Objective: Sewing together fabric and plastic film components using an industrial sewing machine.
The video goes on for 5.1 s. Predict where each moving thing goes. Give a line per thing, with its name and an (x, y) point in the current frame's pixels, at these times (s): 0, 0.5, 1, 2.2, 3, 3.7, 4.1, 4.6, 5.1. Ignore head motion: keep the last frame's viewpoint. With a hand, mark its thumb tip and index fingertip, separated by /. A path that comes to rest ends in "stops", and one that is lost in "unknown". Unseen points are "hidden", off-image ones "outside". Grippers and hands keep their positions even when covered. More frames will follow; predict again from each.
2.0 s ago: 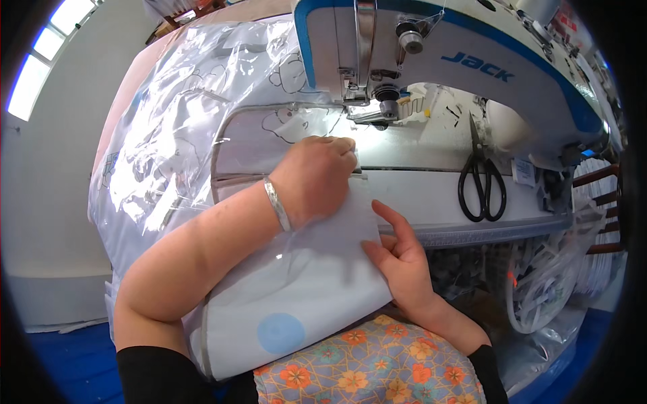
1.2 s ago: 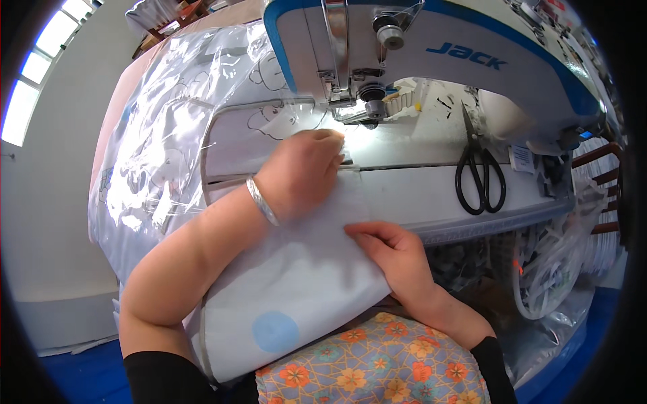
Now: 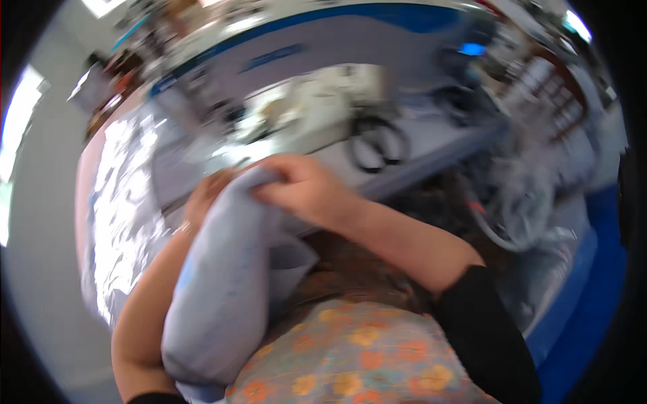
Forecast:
pale lavender cartoon-print fabric cover with clear plastic film: (207, 247) (228, 236) (251, 220) (189, 263) (209, 248) stops
long grey fabric strap: hidden hidden (427, 198) (145, 263) (183, 233) (185, 231) (184, 223) (189, 220) (194, 223)
left hand: (228, 197)/(231, 175) (231, 200)/(234, 169) (348, 252)/(379, 194) (112, 219)/(115, 211) (230, 178)/(231, 176) (233, 186)/(233, 182) (240, 173)/(240, 170) (244, 168)/(241, 166) (244, 169)/(243, 169)
right hand: (255, 194)/(242, 185) (520, 205)/(522, 204) (407, 239)/(404, 233) (285, 247)/(264, 231) (299, 263)/(291, 229) (281, 189)/(264, 173) (275, 197)/(258, 169) (264, 190)/(244, 161) (274, 207)/(261, 197)

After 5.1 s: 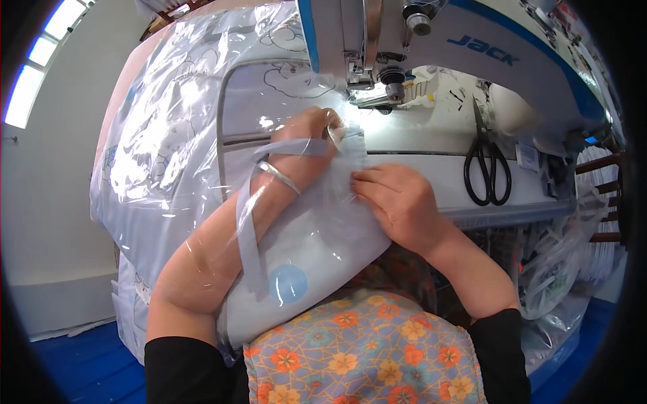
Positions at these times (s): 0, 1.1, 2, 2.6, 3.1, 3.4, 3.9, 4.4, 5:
pale lavender cartoon-print fabric cover with clear plastic film: (268, 212) (255, 194) (242, 187) (246, 179) (240, 172) (243, 170) (244, 163) (246, 158) (242, 162)
long grey fabric strap: (251, 174) (280, 135) (256, 145) (257, 136) (257, 133) (256, 130) (256, 121) (261, 117) (257, 111)
left hand: (336, 132)/(333, 131) (259, 360)/(260, 350) (334, 142)/(347, 127) (333, 142)/(346, 122) (331, 144)/(344, 121) (333, 146)/(348, 121) (337, 139)/(346, 118) stops
right hand: (365, 195)/(356, 180) (354, 167)/(347, 154) (377, 188)/(362, 178) (380, 135)/(369, 118) (376, 129)/(366, 111) (377, 128)/(368, 111) (393, 115)/(387, 95) (406, 95)/(408, 87) (375, 195)/(358, 182)

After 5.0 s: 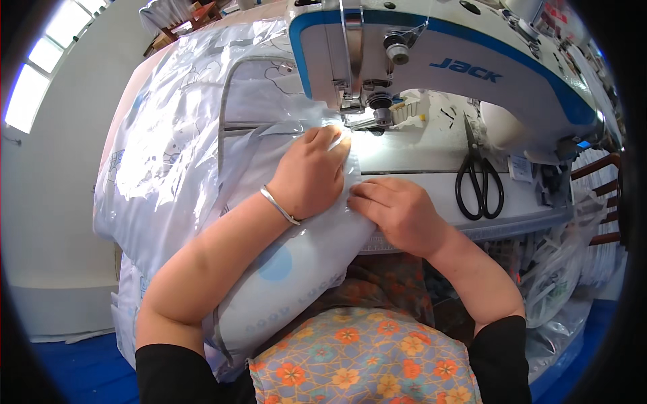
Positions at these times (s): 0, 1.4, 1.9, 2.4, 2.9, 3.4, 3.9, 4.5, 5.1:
pale lavender cartoon-print fabric cover with clear plastic film: (243, 182) (193, 218) (196, 245) (217, 238) (182, 294) (268, 222) (271, 240) (273, 238) (278, 224)
left hand: (334, 163)/(347, 141) (275, 278)/(270, 257) (299, 136)/(295, 109) (298, 226)/(288, 207) (413, 319)/(454, 303) (324, 264)/(306, 254) (321, 181)/(326, 154) (327, 175)/(337, 158) (334, 157)/(345, 142)
right hand: (370, 214)/(353, 202) (286, 226)/(277, 209) (302, 244)/(290, 218) (312, 274)/(290, 275) (348, 231)/(323, 190) (442, 231)/(414, 218) (368, 190)/(357, 172) (372, 185)/(358, 171) (378, 173)/(362, 157)

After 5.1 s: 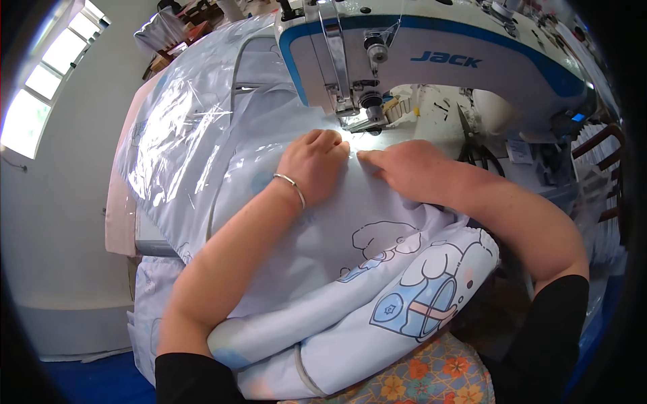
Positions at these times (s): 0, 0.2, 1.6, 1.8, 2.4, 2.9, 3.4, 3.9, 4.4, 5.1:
pale lavender cartoon-print fabric cover with clear plastic film: (288, 227) (284, 221) (270, 221) (264, 208) (265, 212) (261, 213) (264, 228) (262, 227) (256, 194) (230, 209)
left hand: (336, 158)/(345, 144) (336, 154)/(345, 145) (327, 151)/(334, 143) (308, 137)/(315, 127) (323, 142)/(327, 135) (320, 138)/(322, 135) (329, 154)/(334, 149) (328, 143)/(325, 145) (333, 160)/(335, 156) (308, 229)/(335, 200)
right hand: (379, 170)/(363, 157) (370, 171)/(353, 157) (358, 171)/(348, 151) (346, 167)/(339, 146) (355, 172)/(349, 153) (352, 168)/(348, 151) (351, 168)/(352, 162) (347, 169)/(347, 157) (341, 179)/(350, 171) (334, 156)/(339, 153)

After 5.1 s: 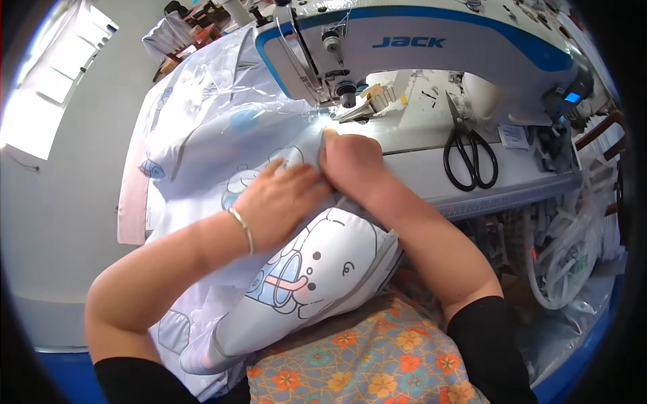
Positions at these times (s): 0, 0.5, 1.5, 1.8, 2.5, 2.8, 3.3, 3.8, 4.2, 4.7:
pale lavender cartoon-print fabric cover with clear plastic film: (227, 197) (245, 228) (238, 198) (241, 199) (237, 186) (242, 186) (246, 170) (201, 185) (218, 194) (211, 213)
left hand: (299, 215)/(323, 187) (268, 176)/(289, 155) (320, 172)/(323, 160) (325, 170)/(331, 160) (329, 152)/(330, 149) (220, 104)/(221, 85) (225, 106)/(222, 94) (30, 214)/(22, 211) (196, 313)/(197, 310) (263, 207)/(267, 192)
right hand: (325, 148)/(331, 145) (321, 183)/(325, 159) (342, 185)/(334, 166) (359, 202)/(342, 187) (349, 170)/(335, 158) (355, 164)/(342, 149) (353, 166)/(345, 156) (348, 162)/(340, 150) (339, 168)/(326, 158) (366, 199)/(354, 201)

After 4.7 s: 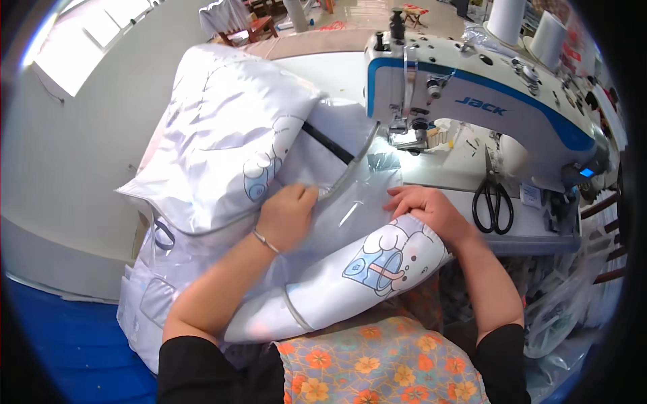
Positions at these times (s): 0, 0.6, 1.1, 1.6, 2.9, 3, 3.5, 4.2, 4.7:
pale lavender cartoon-print fabric cover with clear plastic film: (258, 197) (278, 216) (275, 220) (277, 182) (312, 161) (294, 169) (292, 189) stops
left hand: (307, 205)/(316, 192) (295, 181)/(304, 169) (295, 181)/(302, 169) (330, 236)/(340, 196) (368, 211)/(379, 157) (345, 201)/(365, 185) (378, 188)/(383, 181) (382, 184)/(393, 166) (378, 188)/(389, 166)
right hand: (406, 221)/(395, 220) (350, 217)/(334, 195) (374, 179)/(359, 170) (386, 174)/(400, 158) (375, 198)/(370, 187) (387, 213)/(379, 202) (400, 213)/(398, 205) (396, 201)/(395, 197) (401, 189)/(394, 177)

